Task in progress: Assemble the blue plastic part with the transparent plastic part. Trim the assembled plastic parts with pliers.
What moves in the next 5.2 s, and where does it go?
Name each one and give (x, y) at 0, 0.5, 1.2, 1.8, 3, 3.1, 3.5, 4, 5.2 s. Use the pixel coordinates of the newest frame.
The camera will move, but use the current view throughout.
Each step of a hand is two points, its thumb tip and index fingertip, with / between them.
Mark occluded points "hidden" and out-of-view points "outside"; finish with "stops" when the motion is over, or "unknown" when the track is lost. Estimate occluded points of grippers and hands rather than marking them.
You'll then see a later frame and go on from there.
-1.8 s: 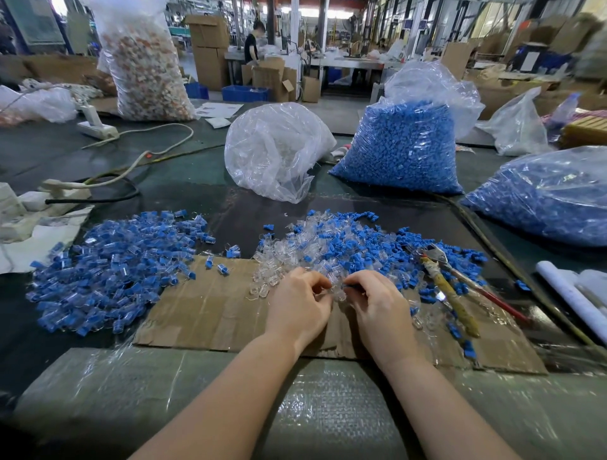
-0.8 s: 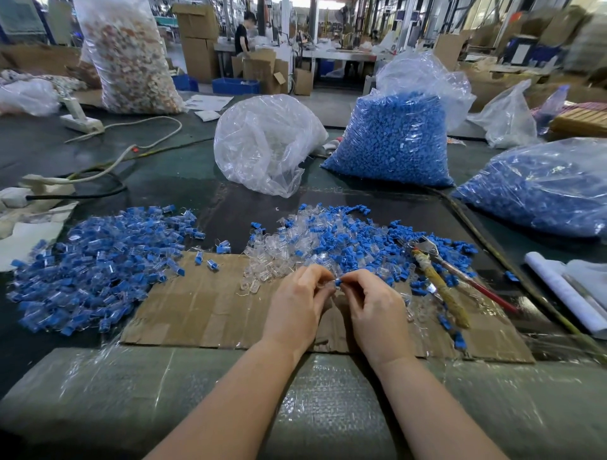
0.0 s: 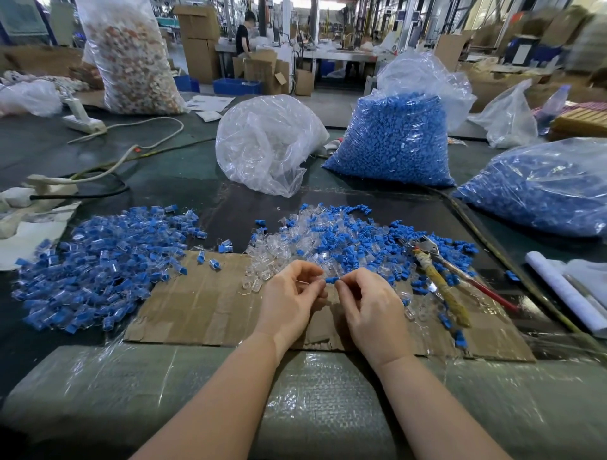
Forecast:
pliers with red and yellow-wrapped handles: (444, 276) (444, 276) (444, 276) (432, 262) (342, 281) (342, 281) (341, 282) (408, 265) (415, 271)
small blue plastic part: (332, 280) (330, 284) (333, 284) hidden (308, 256) (308, 256) (310, 260) (213, 259) (214, 260)
small transparent plastic part: (324, 281) (326, 284) (330, 284) hidden (305, 255) (305, 255) (308, 259) (213, 255) (214, 255)
left hand: (322, 281)/(325, 275) (323, 282)/(327, 280) (329, 283)/(328, 281) (330, 273)/(328, 273) (302, 253)/(301, 251) (303, 254)/(301, 252) (304, 256)/(303, 253) (198, 257)/(202, 253) (369, 297)/(371, 285)
right hand: (337, 283)/(341, 290) (330, 291)/(331, 279) (328, 294)/(330, 276) (430, 280)/(452, 274) (351, 307)/(345, 301) (350, 307)/(347, 302) (341, 303)/(343, 304) (406, 285)/(416, 257) (402, 284)/(426, 261)

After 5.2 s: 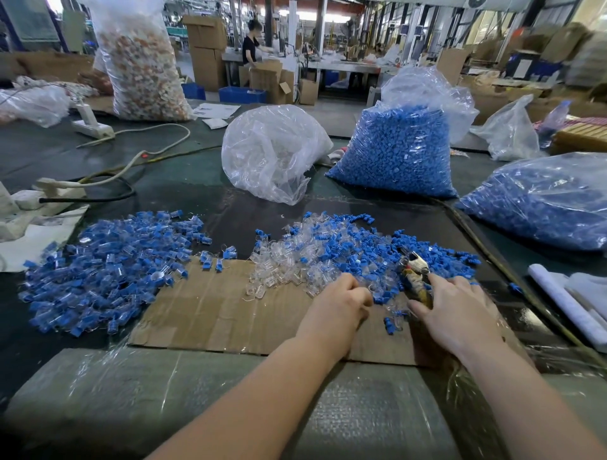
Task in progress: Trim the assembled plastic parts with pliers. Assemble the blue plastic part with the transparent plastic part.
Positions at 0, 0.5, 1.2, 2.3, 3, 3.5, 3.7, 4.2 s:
pliers with red and yellow-wrapped handles: (418, 282) (435, 292) (435, 292) (435, 292) (435, 292) (424, 284) (424, 276) (352, 285)
small blue plastic part: hidden hidden (345, 288) (336, 291) (335, 291) (331, 284) (328, 278) (321, 264)
small transparent plastic part: hidden (347, 299) (330, 284) (333, 286) (332, 288) (329, 281) (326, 275) (318, 262)
left hand: (372, 306)/(374, 295) (351, 296)/(354, 287) (326, 281)/(331, 280) (329, 287)/(335, 282) (332, 290)/(334, 287) (327, 283)/(329, 280) (323, 277)/(324, 273) (315, 264)/(314, 261)
right hand: (405, 294)/(429, 271) (386, 310)/(388, 302) (347, 289)/(345, 288) (336, 296)/(337, 282) (354, 289)/(356, 271) (422, 301)/(445, 300) (417, 281)/(440, 282) (343, 292)/(347, 308)

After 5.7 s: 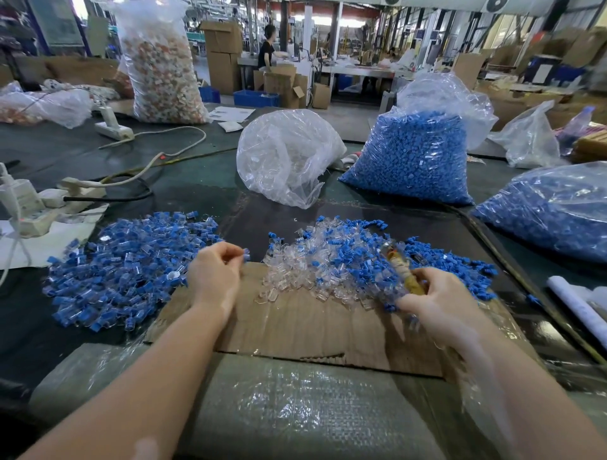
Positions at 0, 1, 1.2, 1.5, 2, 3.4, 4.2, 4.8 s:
pliers with red and yellow-wrapped handles: (408, 277) (430, 284) (447, 292) stops
left hand: (238, 255)/(242, 251) (365, 302)/(353, 295) (361, 298)/(353, 291) (352, 299)/(351, 291) (346, 296)/(347, 294) (341, 290)/(346, 289) stops
right hand: (393, 300)/(399, 286) (414, 291)/(443, 279) (404, 296)/(409, 283) (399, 314)/(388, 311) (381, 307)/(376, 302) (429, 289)/(419, 285) (413, 286)/(412, 283) (403, 286)/(402, 289)

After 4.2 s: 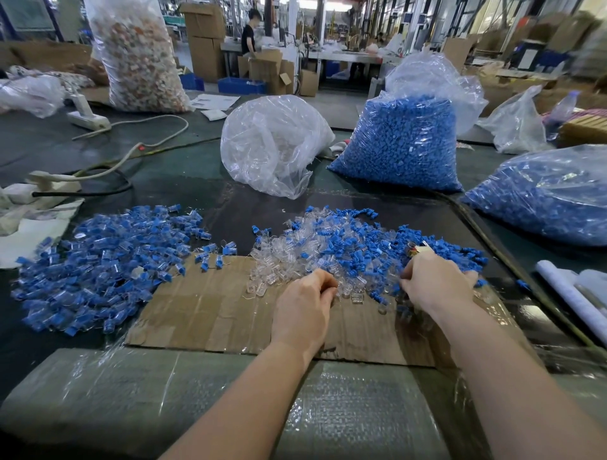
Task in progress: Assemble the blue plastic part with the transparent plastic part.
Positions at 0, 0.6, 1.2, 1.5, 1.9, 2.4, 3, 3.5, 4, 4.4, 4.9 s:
pliers with red and yellow-wrapped handles: (422, 251) (422, 251) (422, 251) (422, 251) (422, 251) (422, 251) (422, 251) (422, 251) (422, 251) (422, 251) (428, 268)
small blue plastic part: hidden hidden hidden hidden hidden (366, 279) (345, 289) (344, 291) (344, 295) (346, 296) (344, 289)
right hand: (403, 275)/(403, 272) (394, 276)/(393, 279) (384, 280)/(387, 282) (396, 284)/(391, 281) (377, 291)/(376, 285) (363, 277)/(369, 277) (350, 296)/(353, 301) (340, 299)/(343, 287) (334, 300)/(340, 289) (334, 296)/(339, 290) (424, 273)/(454, 269)

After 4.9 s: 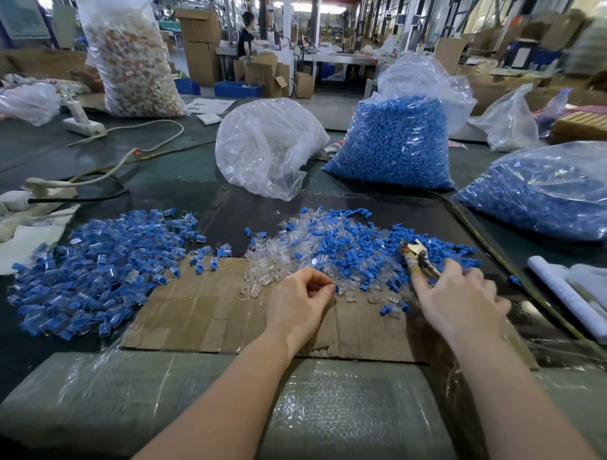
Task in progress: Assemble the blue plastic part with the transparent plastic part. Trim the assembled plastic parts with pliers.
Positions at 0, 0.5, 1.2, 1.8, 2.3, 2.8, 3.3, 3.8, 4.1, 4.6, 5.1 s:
pliers with red and yellow-wrapped handles: (420, 266) (418, 266) (359, 287) (357, 288) (360, 291) (410, 271) (410, 271) (422, 277) stops
small blue plastic part: (337, 287) (333, 279) (319, 256) (321, 259) (322, 262) (224, 273) stops
small transparent plastic part: (335, 285) (331, 276) (316, 255) (318, 258) (320, 261) (222, 269) (225, 267) stops
small blue plastic part: hidden hidden hidden hidden hidden (380, 309) (380, 309) (378, 306) (371, 292) (349, 277) (339, 281)
small transparent plastic part: hidden hidden hidden hidden hidden hidden hidden (352, 297) (345, 291) (334, 282) (327, 276)
left hand: (334, 284)/(335, 287) (331, 275)/(331, 275) (311, 255)/(312, 254) (312, 258)/(313, 258) (314, 259)/(316, 258) (215, 265)/(221, 261) (270, 266)/(274, 257) (355, 295)/(360, 279) (350, 288)/(355, 275) (340, 280)/(334, 275) (321, 279)/(327, 270)
right hand: (415, 270)/(445, 266) (425, 285)/(437, 280) (371, 319)/(359, 307) (370, 324)/(353, 309) (357, 316)/(352, 315) (394, 284)/(420, 259) (397, 277)/(424, 258) (377, 295)/(371, 291) (373, 281)/(368, 280) (356, 278)/(350, 269) (343, 286)/(346, 291)

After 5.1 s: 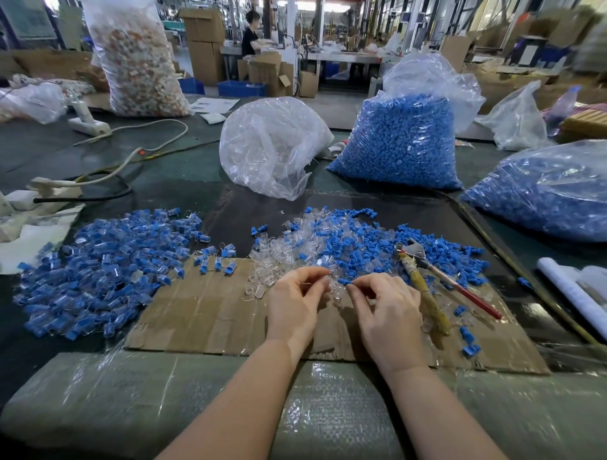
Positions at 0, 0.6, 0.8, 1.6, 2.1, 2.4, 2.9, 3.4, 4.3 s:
pliers with red and yellow-wrapped handles: (433, 284) (433, 284) (433, 284) (433, 284) (418, 272) (416, 263) (356, 281) (357, 289) (354, 293)
small blue plastic part: (344, 282) (342, 290) (339, 289) (341, 290) (336, 282) (329, 273) (321, 258) (319, 262) (320, 264)
small transparent plastic part: (332, 277) (337, 289) (336, 285) (338, 288) (334, 280) (327, 270) (318, 256) (316, 260) (317, 262)
left hand: (326, 280)/(332, 271) (337, 289)/(345, 285) (334, 284)/(340, 281) (337, 287)/(341, 282) (331, 282)/(335, 277) (327, 274)/(327, 268) (317, 256)/(312, 252) (313, 258)/(308, 253) (314, 263)/(309, 257)
right hand: (348, 287)/(352, 293) (342, 296)/(351, 307) (335, 297)/(341, 292) (333, 299)/(336, 286) (412, 290)/(441, 272) (418, 280)/(434, 260) (361, 306)/(365, 310) (364, 326)/(359, 311) (361, 317)/(358, 312)

